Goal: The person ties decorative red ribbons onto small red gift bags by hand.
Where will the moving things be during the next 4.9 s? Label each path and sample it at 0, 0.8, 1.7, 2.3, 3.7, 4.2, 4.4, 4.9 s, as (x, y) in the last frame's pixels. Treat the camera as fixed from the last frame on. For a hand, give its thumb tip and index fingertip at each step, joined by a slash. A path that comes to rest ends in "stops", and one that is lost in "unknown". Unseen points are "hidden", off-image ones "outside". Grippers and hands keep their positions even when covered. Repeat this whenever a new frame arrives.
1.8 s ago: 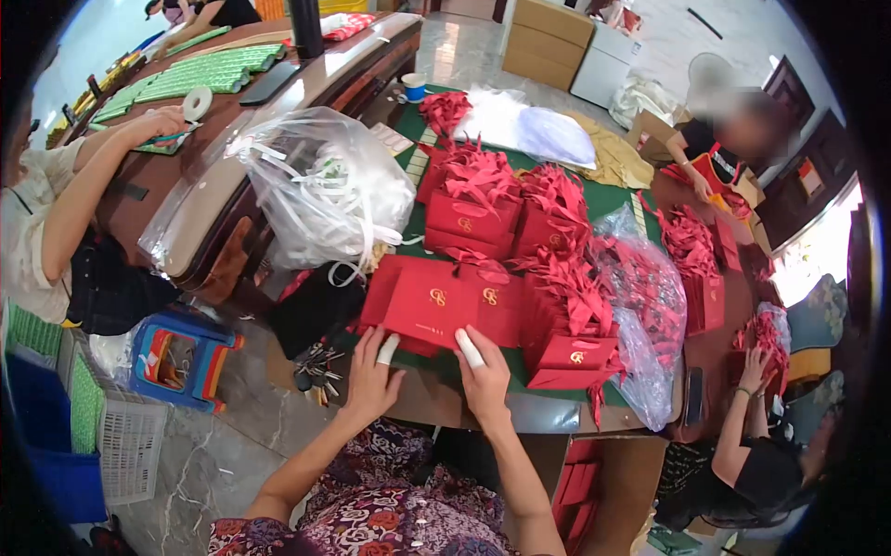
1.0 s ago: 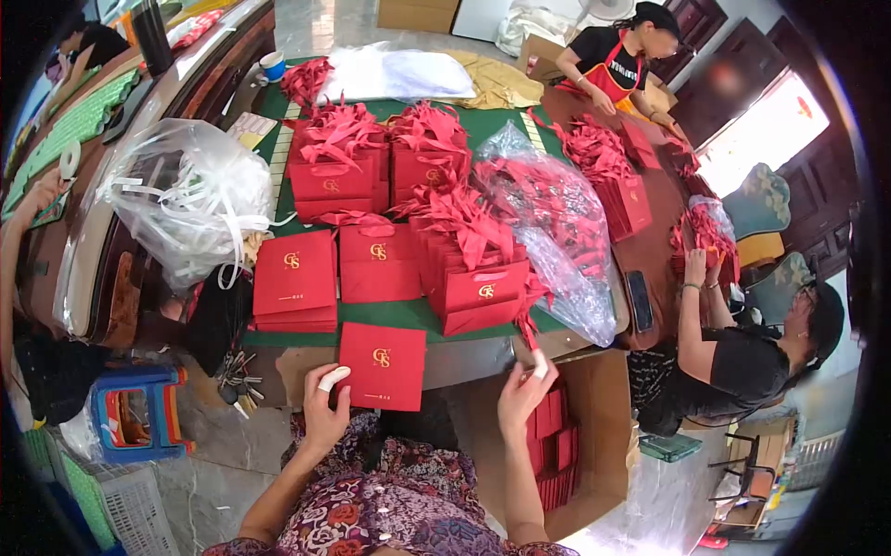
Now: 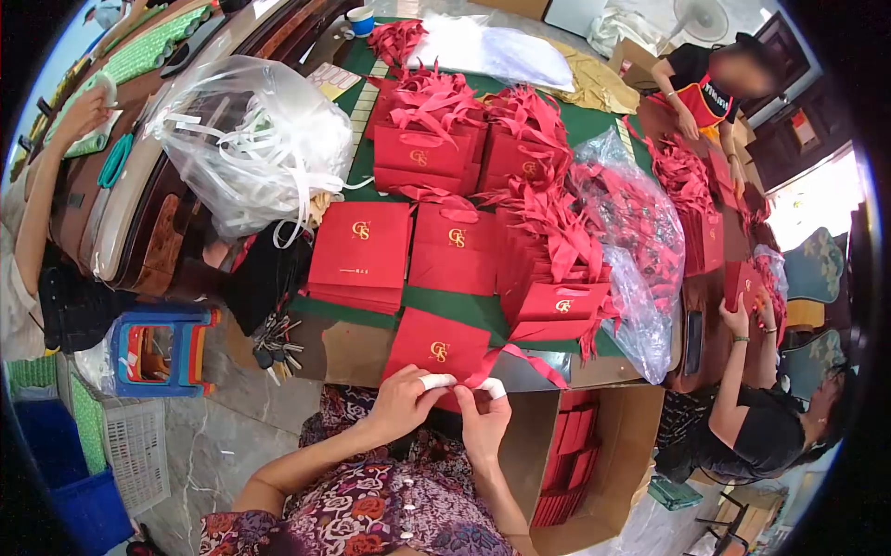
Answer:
red gift bag with gold logo: (437, 356) (453, 359) (446, 377) (439, 384) (435, 387) (431, 360) stops
red ribbon: (512, 353) (523, 340) (526, 348) (522, 346) (484, 369) (481, 353) (466, 356) (445, 367)
left hand: (444, 392)/(450, 377) (450, 352)/(451, 317) (450, 350)/(457, 338) (448, 356)/(454, 347) (451, 364)/(448, 353) (451, 371)/(454, 354) (463, 414)/(466, 388) (421, 393)/(436, 391)
right hand: (457, 388)/(467, 385) (470, 364)/(476, 357) (464, 358)/(473, 355) (459, 362)/(469, 354) (512, 354)/(516, 344) (504, 378)/(509, 376) (470, 361)/(476, 359) (475, 359)/(485, 353)

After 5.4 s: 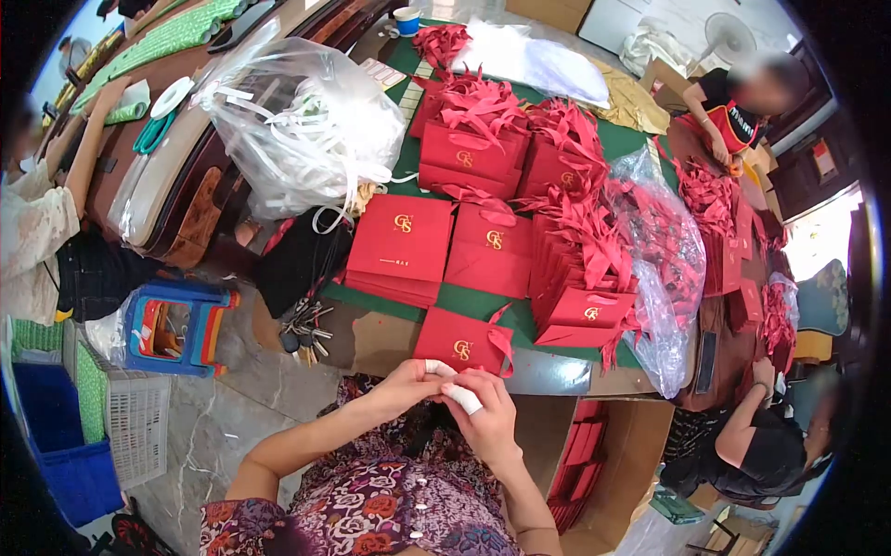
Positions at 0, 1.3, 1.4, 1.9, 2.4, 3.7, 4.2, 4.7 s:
red gift bag with gold logo: (461, 347) (456, 364) (455, 364) (485, 361) (468, 371) (452, 391) stops
red ribbon: (501, 345) (512, 346) (512, 346) (507, 342) (503, 315) (466, 361) (473, 364) (477, 364)
left hand: (450, 382)/(457, 381) (444, 350)/(449, 324) (446, 351)/(450, 328) (452, 351)/(454, 342) (458, 362)/(455, 342) (450, 362)/(451, 351) (460, 348)/(454, 338) (464, 345)/(459, 330)
right hand: (445, 400)/(445, 382) (471, 354)/(473, 348) (469, 354)/(472, 346) (461, 355)/(468, 352) (483, 344)/(486, 333) (461, 341)/(459, 345) (488, 333)/(485, 327) (496, 336)/(508, 342)

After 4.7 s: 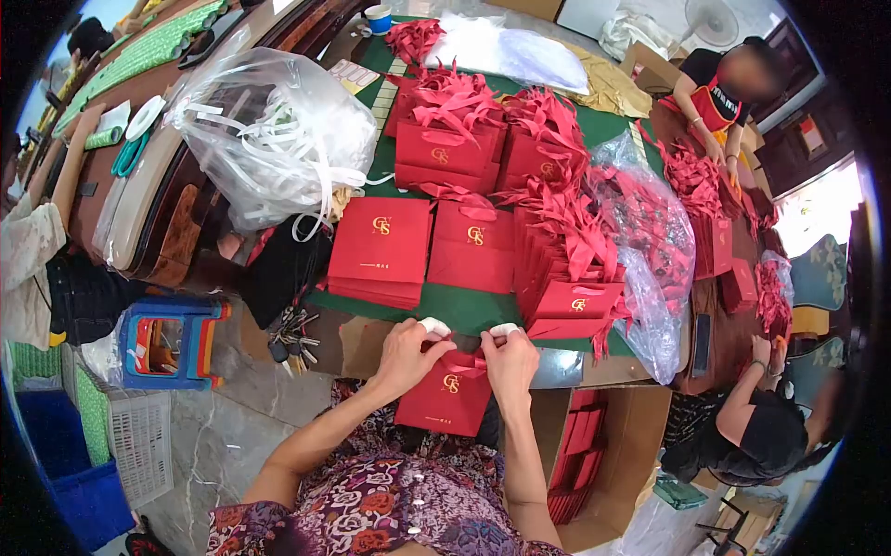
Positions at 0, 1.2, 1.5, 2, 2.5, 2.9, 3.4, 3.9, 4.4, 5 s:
red gift bag with gold logo: (445, 393) (459, 395) (443, 416) (429, 394) (451, 367) (451, 362) (453, 360) (449, 353) (456, 356) (460, 372)
red ribbon: (465, 363) (496, 373) (505, 364) (453, 329) (444, 287) (442, 287) (451, 285) (447, 282) (450, 281) (445, 294)
red ribbon: hidden hidden hidden hidden hidden (603, 342) (599, 347) (547, 358) (557, 360) (553, 366)
left hand: (451, 344)/(444, 330) (447, 403)/(450, 374) (431, 426)/(432, 398) (409, 378)/(416, 356) (447, 393)/(455, 365) (441, 398)/(457, 375) (450, 392)/(465, 375) (483, 397)/(490, 384) (471, 363)/(473, 340) (457, 351)/(463, 336)
right hand: (483, 333)/(495, 338) (507, 342)/(501, 341) (535, 332)/(530, 329) (431, 434)/(454, 385) (456, 407)/(444, 394) (547, 391)/(548, 390) (589, 373)/(591, 373) (495, 402)/(500, 389) (506, 376)/(509, 366) (478, 350)/(483, 347)

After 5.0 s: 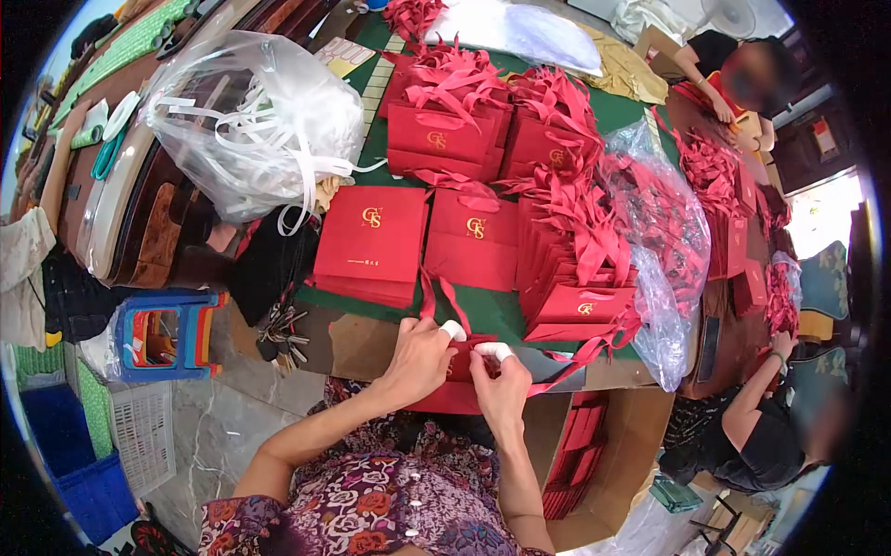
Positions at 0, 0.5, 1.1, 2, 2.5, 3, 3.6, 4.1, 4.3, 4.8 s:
red gift bag with gold logo: (454, 378) (457, 382) (453, 388) (462, 392) (450, 375) (442, 366) (435, 374) (435, 376) (441, 378) (430, 379)
red ribbon: (440, 293) (441, 298) (442, 301) (457, 319) (464, 298) (460, 301) (461, 313) stops
red ribbon: (554, 377) (552, 373) (553, 377) (560, 390) (492, 376) (489, 374) (476, 403) (470, 387) (462, 385) (492, 369)
left hand: (452, 354)/(459, 338) (456, 357)/(466, 346) (464, 366)/(463, 348) (465, 381)/(467, 371) (463, 343)/(464, 327) (449, 381)/(452, 371) (466, 424)/(476, 397) (413, 395)/(429, 386) (418, 385)/(432, 361) (412, 367)/(414, 338)
right hand: (475, 354)/(481, 350) (474, 355)/(481, 352) (481, 364)/(487, 352) (491, 347)/(493, 345) (526, 408)/(528, 398) (505, 401)/(517, 401) (495, 379)/(493, 381) (495, 385)/(506, 377) (462, 398)/(479, 379) (440, 373)/(443, 365)

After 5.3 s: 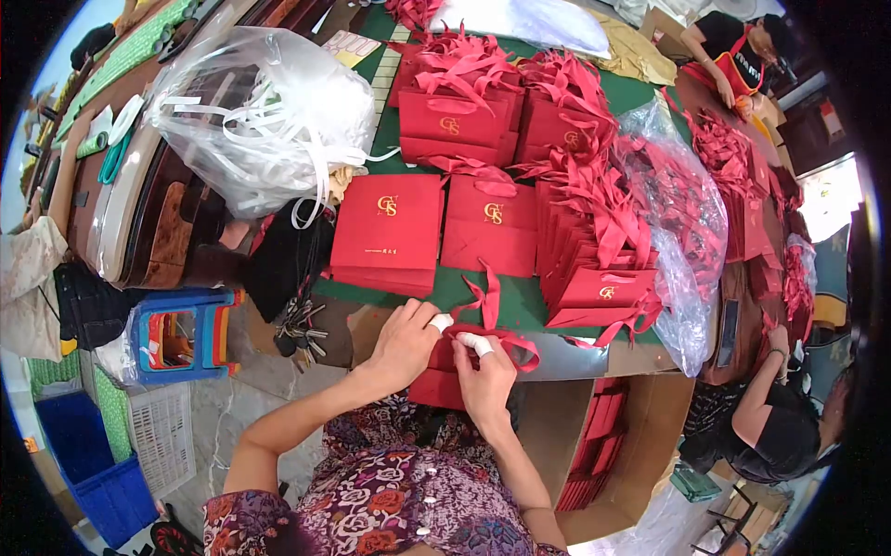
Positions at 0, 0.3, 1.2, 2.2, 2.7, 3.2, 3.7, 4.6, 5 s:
red gift bag with gold logo: (445, 370) (444, 373) (454, 375) (474, 385) (474, 385) (475, 383) (473, 381) (463, 387) (464, 361)
red ribbon: (484, 293) (483, 293) (485, 299) (472, 306) (470, 303) (468, 293) (470, 291) (465, 327) (457, 291)
red ribbon: (523, 347) (519, 350) (522, 357) (494, 383) (477, 373) (484, 374) (485, 377) (504, 323) (504, 277)
left hand: (434, 338)/(445, 321) (433, 335)/(438, 328) (442, 342)/(444, 334) (452, 365)/(465, 356) (456, 359)/(464, 347) (471, 334)/(462, 327) (476, 331)/(470, 326) (445, 381)/(436, 349) (437, 346)/(425, 301)
right hand: (456, 345)/(464, 337) (450, 348)/(458, 342) (451, 352)/(459, 346) (470, 346)/(473, 343) (476, 319)/(483, 320) (491, 310)/(498, 304) (491, 323)/(489, 310) (527, 292)/(523, 291) (560, 318)/(571, 292)

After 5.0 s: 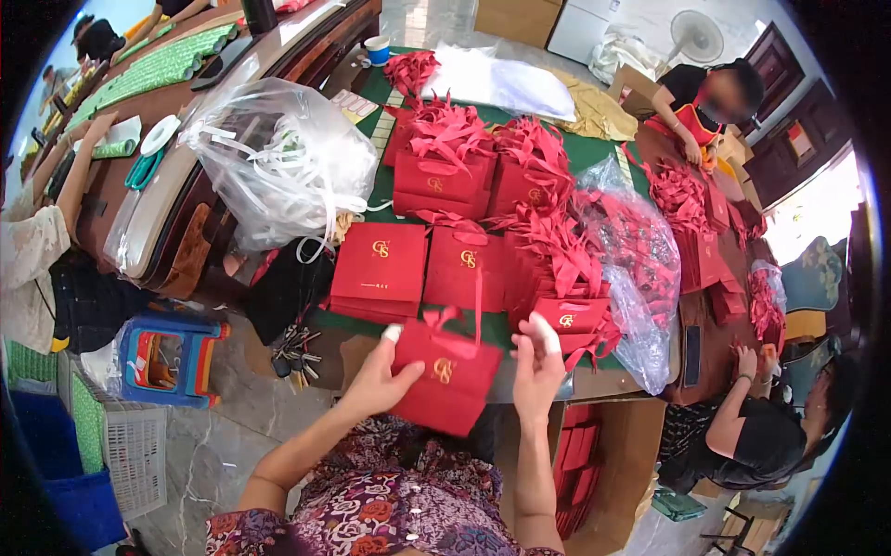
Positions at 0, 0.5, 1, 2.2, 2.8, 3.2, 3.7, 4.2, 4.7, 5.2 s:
red gift bag with gold logo: (444, 378) (467, 271) stops
red gift bag with gold logo: (380, 260) (380, 260) (380, 260) (434, 380) (452, 381) (451, 388) (452, 393) (450, 401) (444, 395) (449, 402)
red ribbon: (439, 318) (447, 204) stops
red ribbon: (477, 306) (480, 205) (481, 215) stops
red ribbon: hidden hidden (565, 364) (578, 360) (546, 392) stops
left hand: (421, 364)/(411, 328) (453, 253)/(426, 211) (440, 276)/(428, 233) (428, 429)/(446, 418) (449, 375)/(451, 337) (450, 375)/(456, 353) (450, 373)/(459, 362) (450, 375)/(457, 365) (452, 372)/(456, 356) (457, 381)/(465, 376)
right hand: (525, 337)/(533, 316) (494, 371)/(497, 356) (457, 328)/(474, 295) (541, 376)/(545, 371) (468, 371)/(475, 366) (466, 369)/(470, 368) (465, 377)/(473, 376) (463, 379)/(471, 375) (464, 377)/(478, 363) (475, 364)/(474, 359)

